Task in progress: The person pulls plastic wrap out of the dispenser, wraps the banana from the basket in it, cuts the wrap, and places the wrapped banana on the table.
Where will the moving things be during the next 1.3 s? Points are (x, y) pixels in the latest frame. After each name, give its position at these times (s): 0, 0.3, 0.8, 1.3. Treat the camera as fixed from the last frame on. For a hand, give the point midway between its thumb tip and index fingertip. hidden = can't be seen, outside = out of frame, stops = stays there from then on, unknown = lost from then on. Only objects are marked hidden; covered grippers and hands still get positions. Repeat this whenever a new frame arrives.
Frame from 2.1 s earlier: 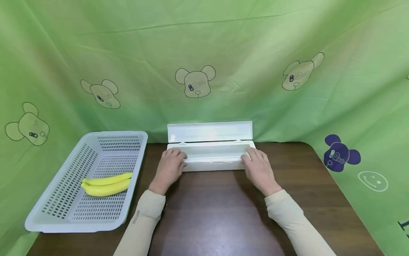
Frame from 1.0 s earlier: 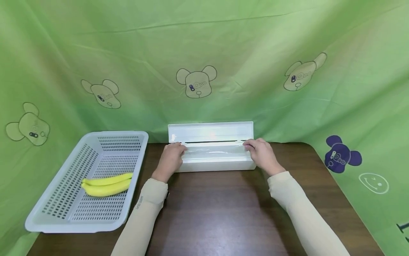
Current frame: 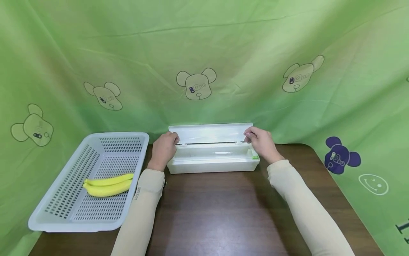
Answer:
clear plastic wrap sheet: (213, 146) (213, 142) (212, 138) (212, 133)
left hand: (188, 141) (187, 137) (187, 128) (186, 121)
right hand: (256, 134) (258, 130) (260, 121) (262, 113)

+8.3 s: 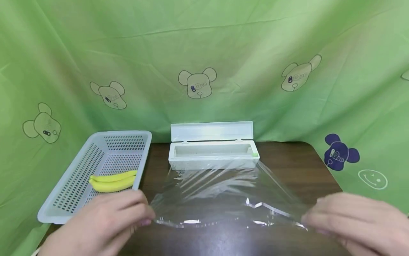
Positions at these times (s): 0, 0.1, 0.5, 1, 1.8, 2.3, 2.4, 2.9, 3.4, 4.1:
clear plastic wrap sheet: (220, 195) (221, 203) (218, 217) stops
left hand: (160, 219) (161, 234) outside (179, 246) (182, 247) (186, 243) (188, 240) (197, 255) stops

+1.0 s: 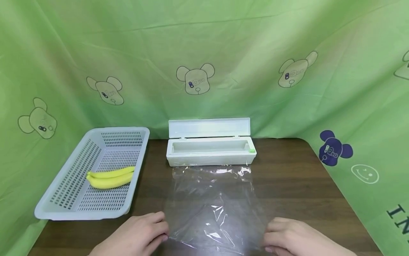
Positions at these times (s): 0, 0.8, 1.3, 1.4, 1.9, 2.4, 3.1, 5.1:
left hand: (178, 239) (181, 241) (185, 238) (186, 234) (195, 248) stops
right hand: (274, 251) (263, 250) (259, 250) (259, 245) (250, 244) (253, 247) (263, 238) (257, 147)

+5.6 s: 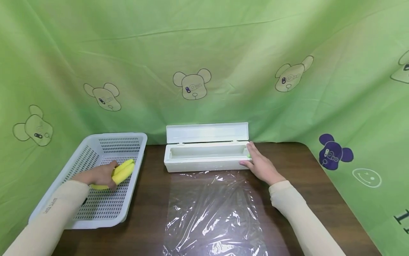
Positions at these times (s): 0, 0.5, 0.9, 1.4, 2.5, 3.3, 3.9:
bunch of yellow bananas: (114, 176) (127, 160) (168, 175) (199, 196) (210, 214) stops
left hand: (128, 178) (143, 163) (181, 179) (207, 198) (218, 217) (218, 208) outside

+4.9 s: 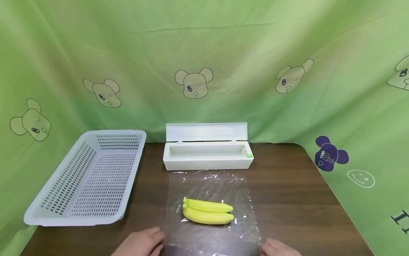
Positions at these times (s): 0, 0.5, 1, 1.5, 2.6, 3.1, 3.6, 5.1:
bunch of yellow bananas: (208, 212) (208, 212) (208, 212) (208, 212) (205, 200) (206, 195) (205, 194) (206, 177)
clear plastic wrap sheet: hidden (210, 201) (209, 200) (209, 201) (207, 191) (205, 188) (206, 185) (205, 175)

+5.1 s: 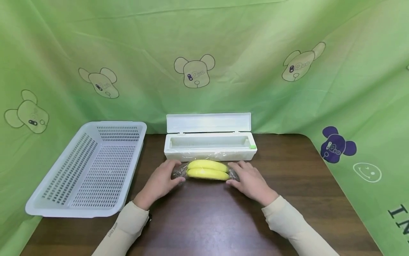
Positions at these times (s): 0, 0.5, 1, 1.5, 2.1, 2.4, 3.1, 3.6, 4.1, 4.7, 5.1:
left hand: (193, 171) (194, 175) (217, 151) (262, 147) (261, 149) (259, 150) (255, 150) (254, 148) (249, 148) stops
right hand: (238, 173) (242, 177) (264, 144) (258, 144) stops

